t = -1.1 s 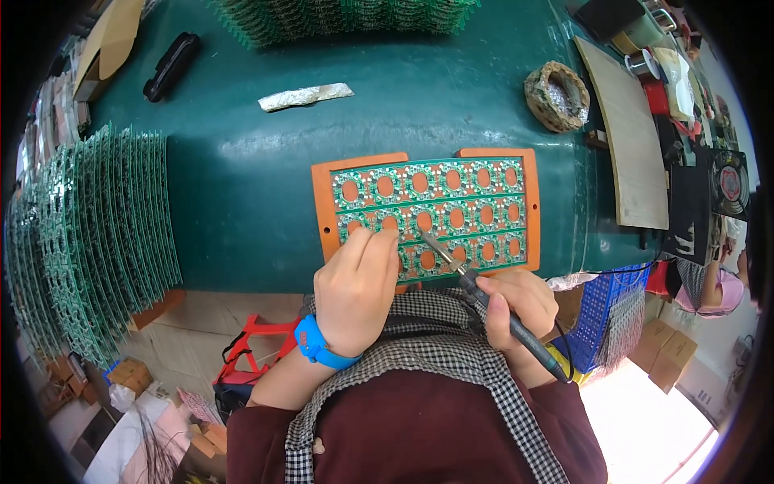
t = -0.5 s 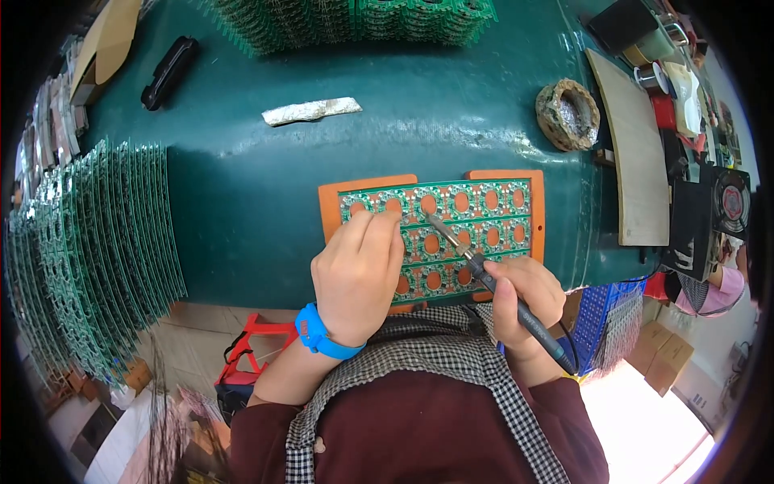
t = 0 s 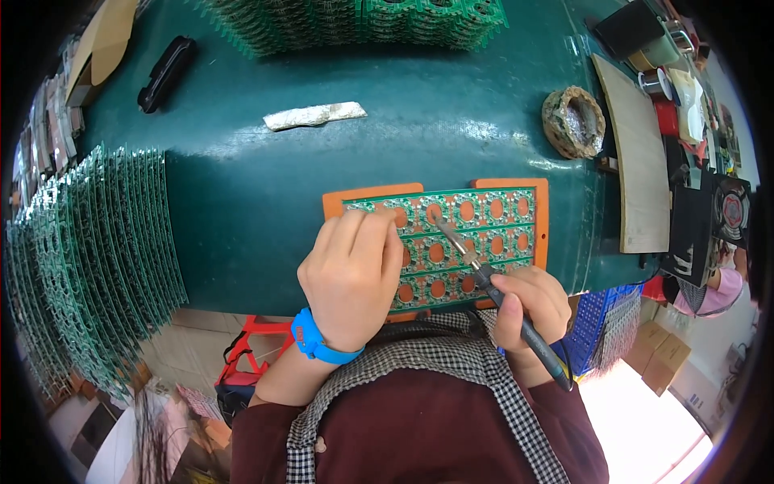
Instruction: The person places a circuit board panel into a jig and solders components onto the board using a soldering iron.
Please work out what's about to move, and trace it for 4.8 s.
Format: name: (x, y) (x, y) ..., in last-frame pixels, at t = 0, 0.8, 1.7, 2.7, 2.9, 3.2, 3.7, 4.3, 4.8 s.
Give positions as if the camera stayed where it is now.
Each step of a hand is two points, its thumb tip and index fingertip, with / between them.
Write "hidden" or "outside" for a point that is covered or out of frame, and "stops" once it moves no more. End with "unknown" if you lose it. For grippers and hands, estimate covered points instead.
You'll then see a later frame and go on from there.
soldering iron with dark handle: (501, 298) (481, 327) (482, 362) (467, 333) (476, 334) (472, 299) (470, 303) (462, 318) (452, 335)
thin solder wire: (405, 214) (402, 255) (395, 293) (387, 262) (390, 263) (378, 222) (369, 219) (364, 232) (371, 256)
left hand: (387, 233)/(393, 219) (389, 271)/(392, 258) (379, 305)/(381, 297) (373, 270)/(373, 266) (373, 271)/(371, 266) (364, 240)/(364, 232) (351, 234)/(353, 226) (350, 249)/(352, 237) (355, 269)/(358, 260)
right hand: (497, 286)/(499, 275) (479, 314)/(475, 305) (480, 351)/(475, 346) (461, 323)/(457, 313) (471, 320)/(468, 309) (465, 290)/(465, 277) (460, 293)/(461, 281) (460, 308)/(455, 296) (447, 320)/(442, 309)

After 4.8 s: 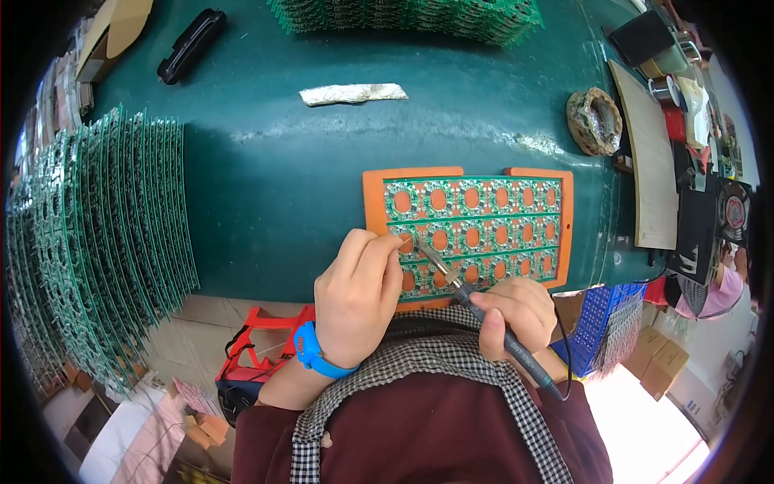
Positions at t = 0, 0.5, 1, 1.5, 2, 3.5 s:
soldering iron with dark handle: (489, 321) (489, 324) (487, 349) (485, 349) (475, 355) (483, 295)
thin solder wire: (406, 240) (409, 241) (409, 275) (410, 272) (393, 284) (382, 213)
left hand: (388, 253)/(393, 243) (391, 260)/(396, 247) (394, 288)/(398, 279) (394, 287)/(397, 273) (378, 294)/(378, 287) (371, 225)/(367, 217)
right hand: (484, 305)/(479, 294) (484, 310)/(482, 299) (480, 337)/(476, 328) (479, 335)/(475, 326) (469, 342)/(464, 335) (467, 280)/(470, 267)

